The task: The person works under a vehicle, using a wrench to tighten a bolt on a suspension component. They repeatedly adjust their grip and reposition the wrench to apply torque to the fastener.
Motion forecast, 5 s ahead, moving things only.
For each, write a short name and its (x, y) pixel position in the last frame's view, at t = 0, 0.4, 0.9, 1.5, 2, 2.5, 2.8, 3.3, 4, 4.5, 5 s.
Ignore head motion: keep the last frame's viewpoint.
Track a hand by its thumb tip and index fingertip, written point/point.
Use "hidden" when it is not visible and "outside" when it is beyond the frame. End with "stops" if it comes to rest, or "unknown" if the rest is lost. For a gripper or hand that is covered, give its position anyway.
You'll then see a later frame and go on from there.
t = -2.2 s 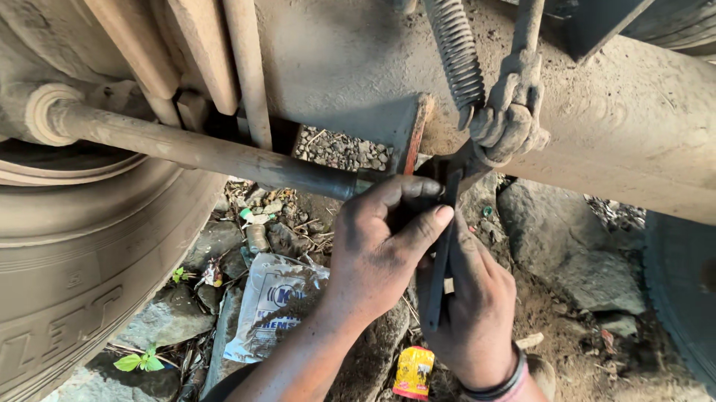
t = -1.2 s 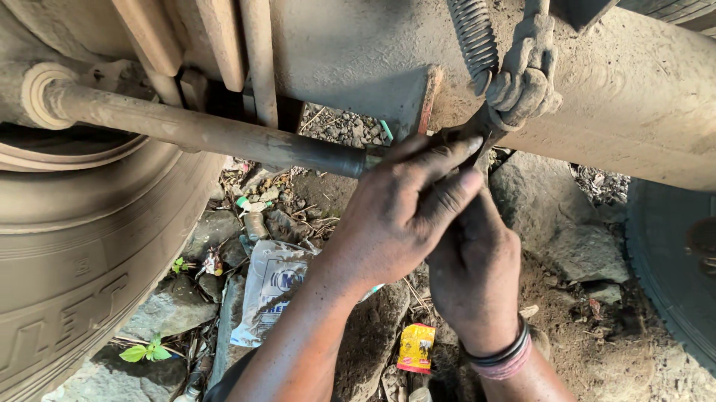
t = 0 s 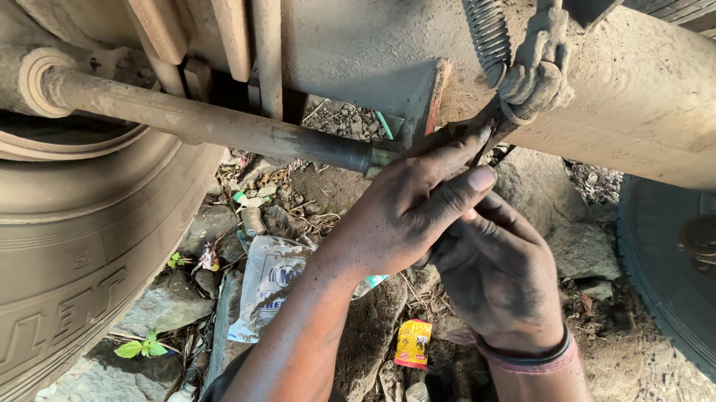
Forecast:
flat dark metal blade tool: (479, 162) (478, 160) (476, 167) (493, 151) (480, 161) (464, 175) (488, 144) (468, 178) (473, 166) (489, 194) (486, 188)
left hand: (487, 180)/(484, 131) (488, 176)/(478, 131) (501, 182)/(475, 134) (504, 183)/(479, 117) (505, 180)/(471, 126) (500, 177)/(463, 136) (501, 180)/(484, 114) (514, 199)/(486, 124) (508, 204)/(473, 124) (434, 148)/(403, 104) (433, 171)/(393, 127)
right hand: (472, 208)/(446, 175) (482, 197)/(454, 179) (487, 200)/(471, 184) (497, 173)/(486, 173) (488, 174)/(477, 172) (464, 186)/(454, 172) (475, 166)/(462, 163) (468, 181)/(450, 181) (458, 189)/(451, 176) (470, 224)/(456, 207) (491, 201)/(469, 194)

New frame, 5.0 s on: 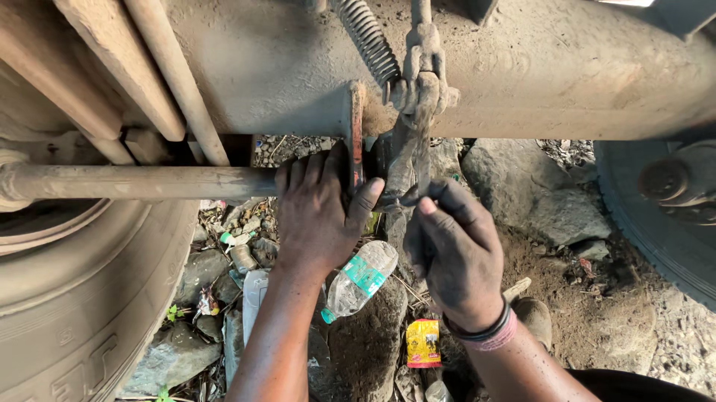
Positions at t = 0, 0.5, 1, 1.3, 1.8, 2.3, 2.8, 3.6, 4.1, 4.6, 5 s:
flat dark metal blade tool: (423, 190) (424, 194) (438, 185) (445, 187) (516, 154) (523, 136) (516, 144) (544, 109) (554, 126) (531, 116) (559, 98)
right hand: (429, 201)/(410, 198) (437, 205)/(419, 206) (450, 189)/(429, 193) (458, 195)/(435, 182) (554, 169)/(504, 130) (477, 113)/(477, 98) (478, 117)/(477, 99) (489, 89)/(481, 75) (500, 101)/(488, 86) (490, 112)/(482, 107) (534, 85)/(517, 85)

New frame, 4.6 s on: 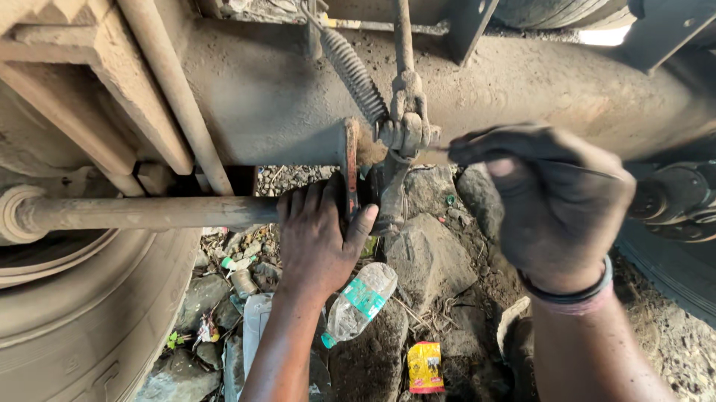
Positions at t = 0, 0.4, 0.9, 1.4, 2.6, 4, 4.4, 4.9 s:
flat dark metal blade tool: (509, 154) (532, 139) (515, 83) (540, 145) (488, 203) (501, 174) (492, 179) (488, 183)
right hand: (472, 150)/(465, 145) (509, 129)/(496, 126) (482, 92)/(480, 89) (457, 145)/(452, 142) (450, 173)/(447, 172) (470, 164)/(471, 169) (460, 165)/(459, 172) (440, 175)/(439, 169)

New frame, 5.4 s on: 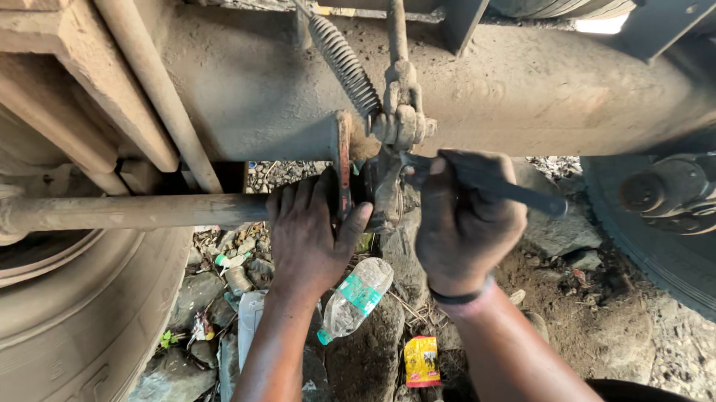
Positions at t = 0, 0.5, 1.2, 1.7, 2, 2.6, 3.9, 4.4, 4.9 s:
flat dark metal blade tool: (487, 183) (480, 193) (455, 71) (476, 119) (444, 128) (492, 91) (481, 48) (458, 108) (472, 123)
right hand: (446, 161)/(447, 166) (441, 176)/(439, 165) (411, 84)/(410, 94) (429, 109)/(426, 107) (392, 99)/(395, 93) (445, 87)/(443, 92) (434, 68)/(434, 75) (432, 92)/(429, 100) (445, 112)/(442, 111)

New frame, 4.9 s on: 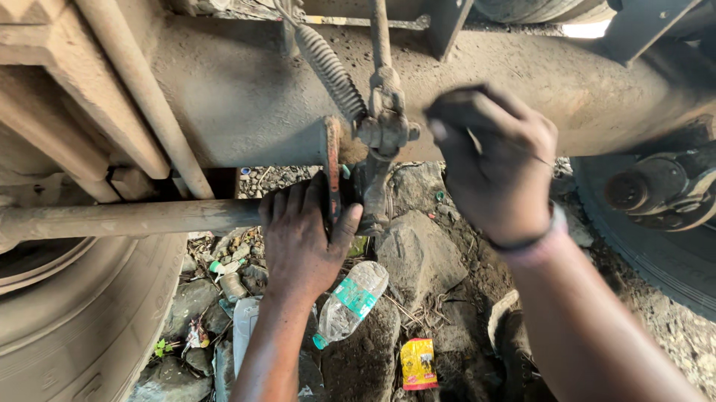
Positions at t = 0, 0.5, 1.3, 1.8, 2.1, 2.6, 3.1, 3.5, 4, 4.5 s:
flat dark metal blade tool: (464, 128) (519, 155) (431, 218) (473, 243) (428, 281) (427, 277) (387, 256) (397, 244) (404, 269) (400, 218)
left hand: (358, 206)/(320, 180) (359, 211)/(322, 181) (354, 217)/(323, 190) (330, 215)/(305, 193) (299, 216)/(283, 198) (313, 216)/(299, 188) (312, 216)/(295, 199) (312, 215)/(294, 200) (309, 215)/(297, 199) (304, 224)/(297, 202)
right hand: (438, 117)/(435, 116) (469, 149)/(459, 152) (428, 201)/(426, 193) (441, 226)/(434, 222) (402, 264)/(400, 262) (390, 261)/(389, 248) (375, 241)/(364, 225) (373, 232)/(370, 220) (384, 251)/(387, 242) (380, 221)/(381, 214)

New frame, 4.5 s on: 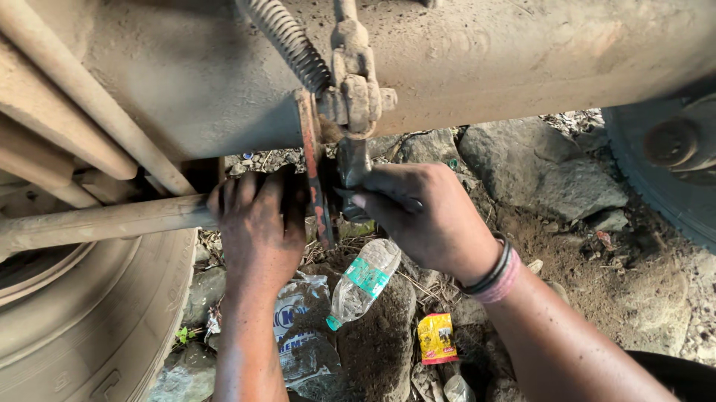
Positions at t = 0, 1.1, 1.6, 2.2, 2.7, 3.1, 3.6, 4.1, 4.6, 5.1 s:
flat dark metal blade tool: (380, 198) (350, 190) (352, 204) (363, 202) (357, 190) (355, 189) (356, 187) (351, 190) (346, 192) (354, 194)
left hand: (290, 210)/(280, 188) (295, 193)/(290, 181) (299, 196)/(289, 178) (298, 202)/(288, 184) (301, 193)/(291, 183) (299, 191)/(290, 180) (298, 193)/(289, 176) (297, 188)/(288, 175) (300, 195)/(287, 176) (301, 189)/(287, 179)
right hand: (358, 202)/(359, 195) (340, 203)/(346, 184) (346, 210)/(356, 205) (355, 196)/(359, 192) (345, 184)/(359, 196) (341, 174)/(363, 189) (349, 169)/(370, 196) (337, 187)/(345, 187) (346, 190)/(362, 203) (352, 198)/(358, 201)

